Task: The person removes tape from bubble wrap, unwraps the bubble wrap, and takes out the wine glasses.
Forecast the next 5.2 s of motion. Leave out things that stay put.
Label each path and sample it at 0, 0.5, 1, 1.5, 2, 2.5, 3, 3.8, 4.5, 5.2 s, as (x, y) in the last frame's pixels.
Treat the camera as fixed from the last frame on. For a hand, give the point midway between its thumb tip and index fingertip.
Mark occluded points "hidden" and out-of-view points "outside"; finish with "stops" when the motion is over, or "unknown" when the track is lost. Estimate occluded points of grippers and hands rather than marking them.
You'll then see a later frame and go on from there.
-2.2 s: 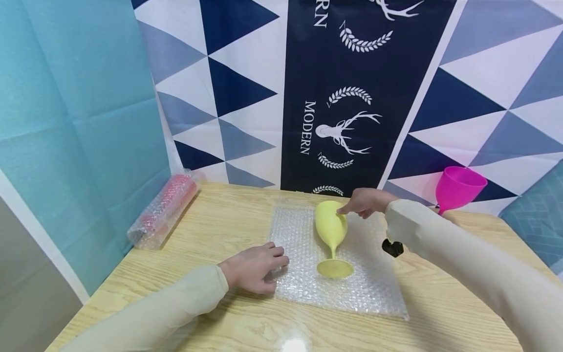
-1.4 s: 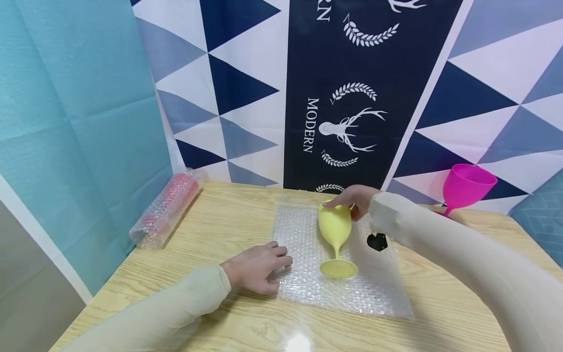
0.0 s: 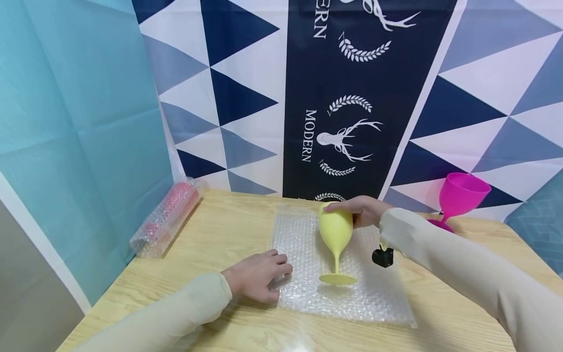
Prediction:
yellow plastic wine glass: (336, 238) (340, 239) (347, 245) (372, 243) (397, 231) (428, 210) (427, 203) (420, 194) stops
right hand: (339, 213) (343, 214) (348, 220) (370, 217) (395, 204) (429, 187) (439, 181) (433, 176) stops

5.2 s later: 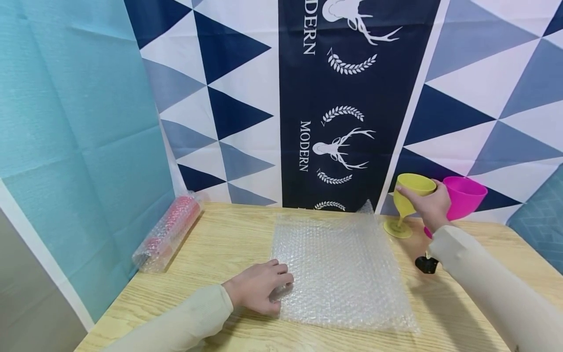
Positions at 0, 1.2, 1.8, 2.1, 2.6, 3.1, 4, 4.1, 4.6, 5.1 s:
left hand: (293, 296) (292, 296) (292, 296) (292, 296) (292, 296) (292, 296) (293, 295) (293, 296) (294, 289) (293, 283)
right hand: (428, 183) (436, 177) (402, 175) (369, 196) (341, 253) (356, 277) (381, 305) (384, 307) stops

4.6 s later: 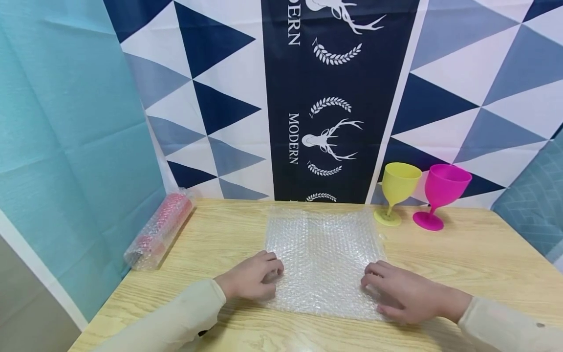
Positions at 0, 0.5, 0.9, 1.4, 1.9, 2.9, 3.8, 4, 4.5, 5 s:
red plastic wine glass: (164, 226) (164, 226) (164, 226) (164, 226) (164, 226) (174, 217) (179, 221) (179, 223) (190, 228) (209, 225)
bubble wrap sheet: (159, 232) (159, 232) (159, 232) (159, 232) (159, 232) (172, 225) (177, 228) (178, 230) (187, 235) (206, 232)
left hand: (287, 281) (285, 275) (283, 266) (259, 237) (188, 223) (174, 228) (177, 233) (183, 236) (191, 236) (210, 233)

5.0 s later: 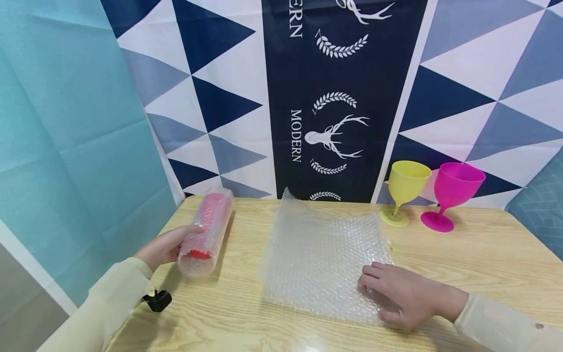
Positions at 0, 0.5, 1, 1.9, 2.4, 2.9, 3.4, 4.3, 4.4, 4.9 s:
red plastic wine glass: (208, 225) (231, 212) (277, 197) (330, 242) (339, 246) (334, 245) (331, 246) (327, 246) stops
bubble wrap sheet: (207, 232) (230, 221) (280, 207) (331, 255) (340, 254) (335, 254) (332, 254) stops
left hand: (211, 233) (232, 218) (269, 201) (333, 253) (343, 263) stops
right hand: (376, 301) (376, 301) (378, 301) (377, 302) (377, 300) (379, 302) (381, 301) (364, 242) (361, 235) (345, 217)

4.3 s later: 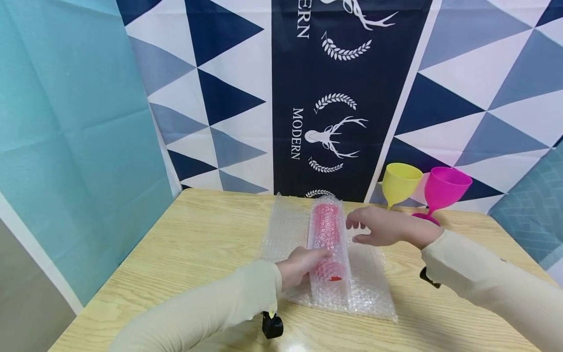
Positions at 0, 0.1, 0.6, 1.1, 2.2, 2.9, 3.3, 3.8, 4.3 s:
right hand: (360, 238) (357, 231) (342, 214) (337, 214) (339, 214) (345, 213) (344, 212) (349, 210) (357, 208)

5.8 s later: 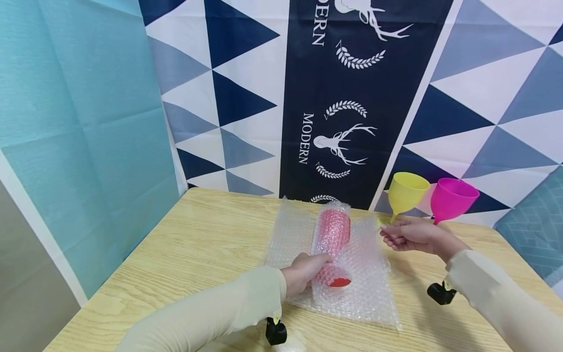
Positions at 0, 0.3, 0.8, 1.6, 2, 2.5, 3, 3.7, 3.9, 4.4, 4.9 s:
red plastic wine glass: (333, 242) (333, 242) (334, 242) (336, 243) (335, 242) (336, 243) (338, 242) (345, 243) stops
bubble wrap sheet: (336, 251) (336, 251) (336, 251) (338, 253) (339, 253) (338, 253) (335, 252) (344, 255) (342, 254) (325, 246) (331, 260)
left hand: (335, 262) (335, 262) (336, 263) (335, 263) (336, 262) (336, 263) (342, 258) (338, 247) (355, 249) (373, 284) (341, 270)
right hand: (391, 232) (385, 238) (370, 262) (365, 293) (364, 298) (372, 304) (376, 307) (377, 308) (376, 307) (374, 303) (378, 308)

